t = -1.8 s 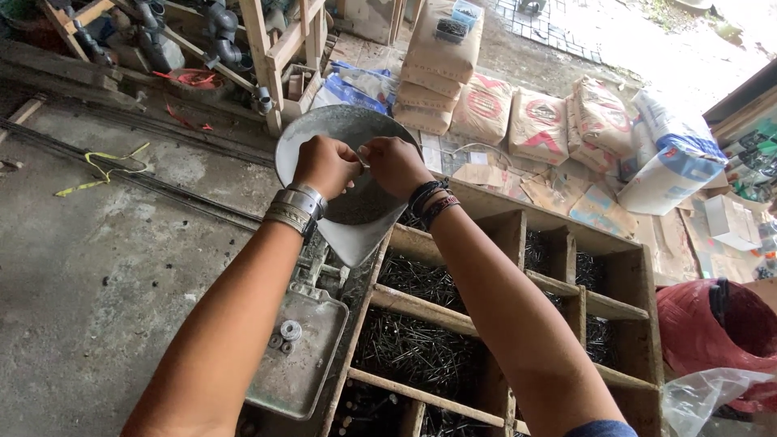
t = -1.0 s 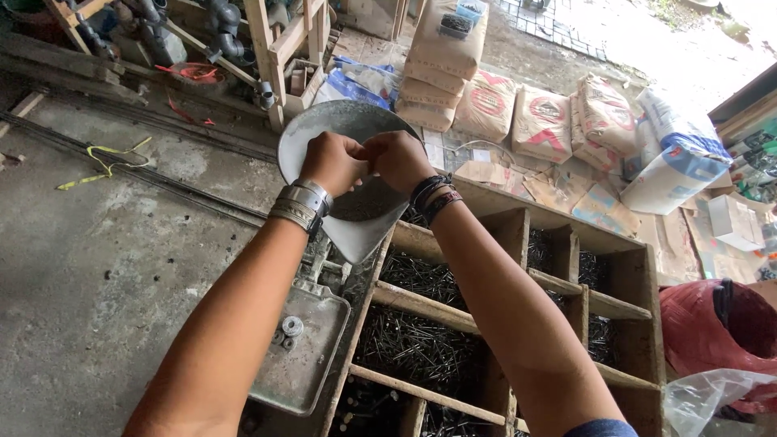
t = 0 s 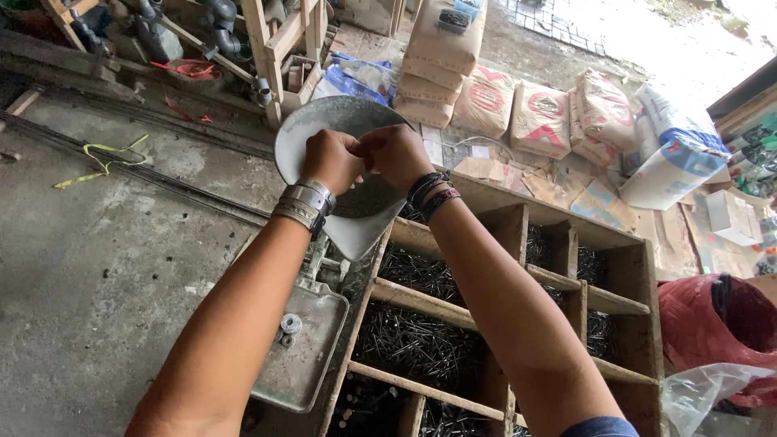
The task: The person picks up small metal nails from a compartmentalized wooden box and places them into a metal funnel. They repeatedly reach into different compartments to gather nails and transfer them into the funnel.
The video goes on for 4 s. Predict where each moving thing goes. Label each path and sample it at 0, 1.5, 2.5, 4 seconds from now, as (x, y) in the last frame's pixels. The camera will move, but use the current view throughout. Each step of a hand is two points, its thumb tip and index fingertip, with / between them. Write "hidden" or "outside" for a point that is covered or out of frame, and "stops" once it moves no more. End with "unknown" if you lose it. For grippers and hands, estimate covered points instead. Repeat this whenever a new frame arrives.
right hand: (368, 155)/(353, 152) (375, 151)/(360, 143) (379, 142)/(368, 132) (373, 148)/(369, 146)

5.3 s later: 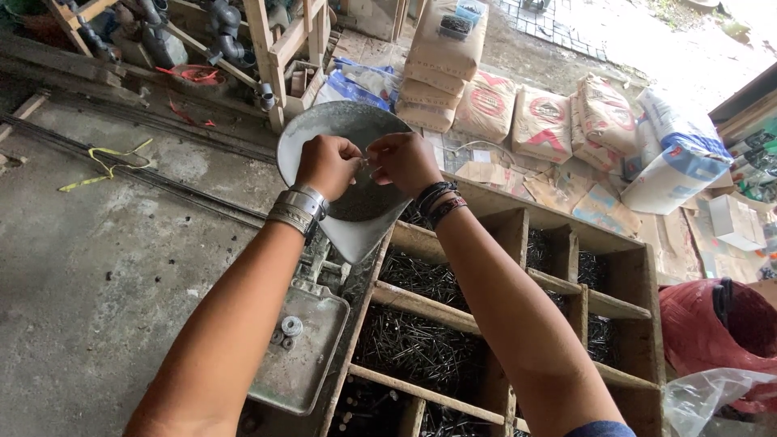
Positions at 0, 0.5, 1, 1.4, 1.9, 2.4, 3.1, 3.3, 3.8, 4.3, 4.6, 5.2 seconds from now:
left hand: (356, 162)/(363, 161) (356, 162)/(362, 160) (357, 162)/(364, 161) (356, 163)/(362, 162) (356, 163)/(362, 162) (355, 165)/(361, 162) (358, 165)/(363, 162) (357, 165)/(360, 151) (478, 225)/(486, 218) (529, 319)/(540, 315) (529, 318)/(529, 317) (534, 316)/(535, 314)
right hand: (374, 152)/(369, 149) (379, 157)/(369, 153) (377, 151)/(373, 147) (379, 150)/(373, 142) (382, 150)/(368, 140) (370, 148)/(368, 140) (369, 154)/(363, 148) (371, 167)/(366, 153) (485, 230)/(482, 216) (540, 327)/(541, 313) (538, 317)/(536, 316) (546, 323)/(544, 322)

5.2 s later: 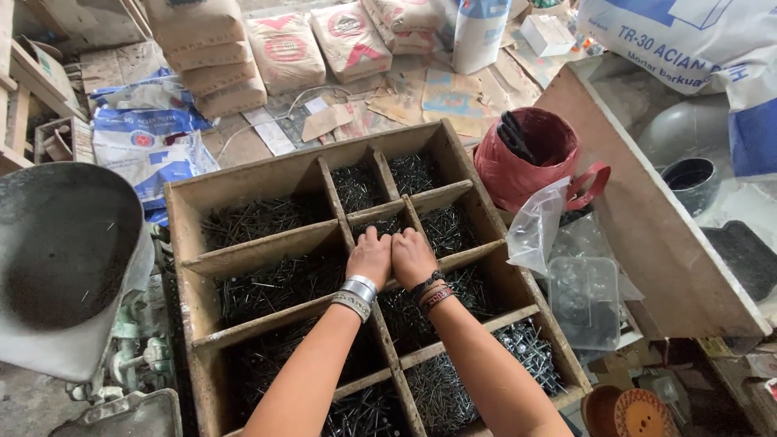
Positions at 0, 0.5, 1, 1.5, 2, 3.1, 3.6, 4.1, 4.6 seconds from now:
bunch of small metal nails: hidden hidden (390, 244) (388, 239) (392, 239) (167, 189) outside outside outside
left hand: (383, 252)/(385, 249) (384, 248)/(384, 246) (380, 251)/(384, 247) (383, 241)/(386, 236) (391, 238)/(393, 233) (165, 183)/(157, 178) outside outside outside
right hand: (399, 248)/(397, 249) (400, 249)/(398, 251) (395, 243)/(387, 246) (396, 239)/(387, 237) (397, 235)/(391, 229) (171, 184)/(160, 163) outside outside outside

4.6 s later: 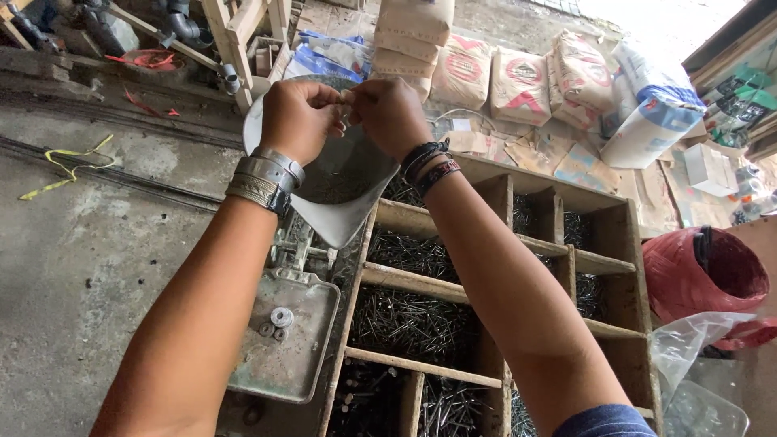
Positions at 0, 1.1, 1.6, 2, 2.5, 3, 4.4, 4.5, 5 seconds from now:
bunch of small metal nails: (346, 109) (343, 120) (343, 120) (342, 121) (341, 120) (343, 124) stops
left hand: (346, 105)/(348, 107) (345, 115)/(343, 121) (342, 115)/(345, 122) (339, 116)/(344, 121) (341, 114)/(344, 120) (347, 115)/(344, 123) (342, 114)/(343, 120) (343, 116)/(342, 122) (347, 116)/(342, 126)
right hand: (351, 93)/(351, 115) (355, 114)/(340, 115) (354, 119)/(341, 111) (357, 113)/(338, 117) (359, 116)/(339, 119) (351, 119)/(342, 121) (354, 124)/(341, 125) (351, 124)/(340, 125) (350, 128)/(343, 131)

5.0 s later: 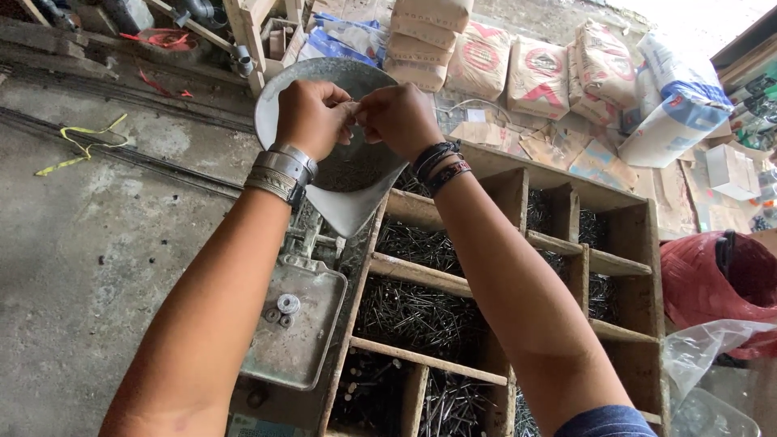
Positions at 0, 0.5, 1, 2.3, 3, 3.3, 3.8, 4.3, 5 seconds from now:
bunch of small metal nails: (354, 113) (353, 116) (352, 116) (352, 122) (352, 125) stops
left hand: (361, 101)/(354, 112) (352, 106)/(354, 113) (354, 105)/(353, 111) (349, 116)/(354, 126) (353, 116)/(354, 122) (347, 116)/(355, 123) (352, 116)/(355, 126) (344, 124)/(352, 121) (343, 125)/(356, 126)
right hand: (363, 114)/(356, 117) (357, 119)/(355, 121) (356, 116)/(353, 119) (364, 123)/(350, 121) (365, 124)/(351, 124) (355, 122)/(348, 124) (360, 126)/(348, 125) (372, 127)/(351, 115) (372, 127)/(353, 115)

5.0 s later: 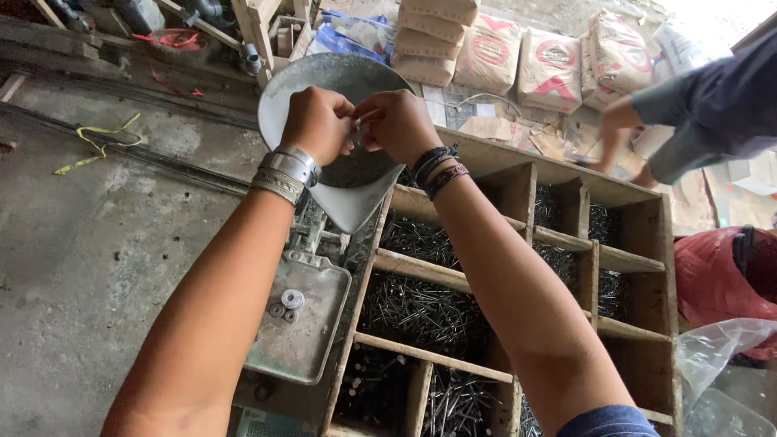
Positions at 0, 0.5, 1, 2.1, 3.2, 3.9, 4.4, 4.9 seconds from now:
left hand: (346, 120)/(359, 121) (343, 124)/(357, 123) (347, 125)/(359, 132) (356, 128)/(359, 134) (355, 123)/(363, 127) (359, 125)/(361, 131) stops
right hand: (375, 123)/(356, 111) (371, 125)/(356, 115) (371, 144)/(358, 131) (370, 127)/(354, 133) (370, 134)/(354, 131) (360, 135)/(354, 133) (367, 139)/(353, 136) (369, 140)/(354, 135)

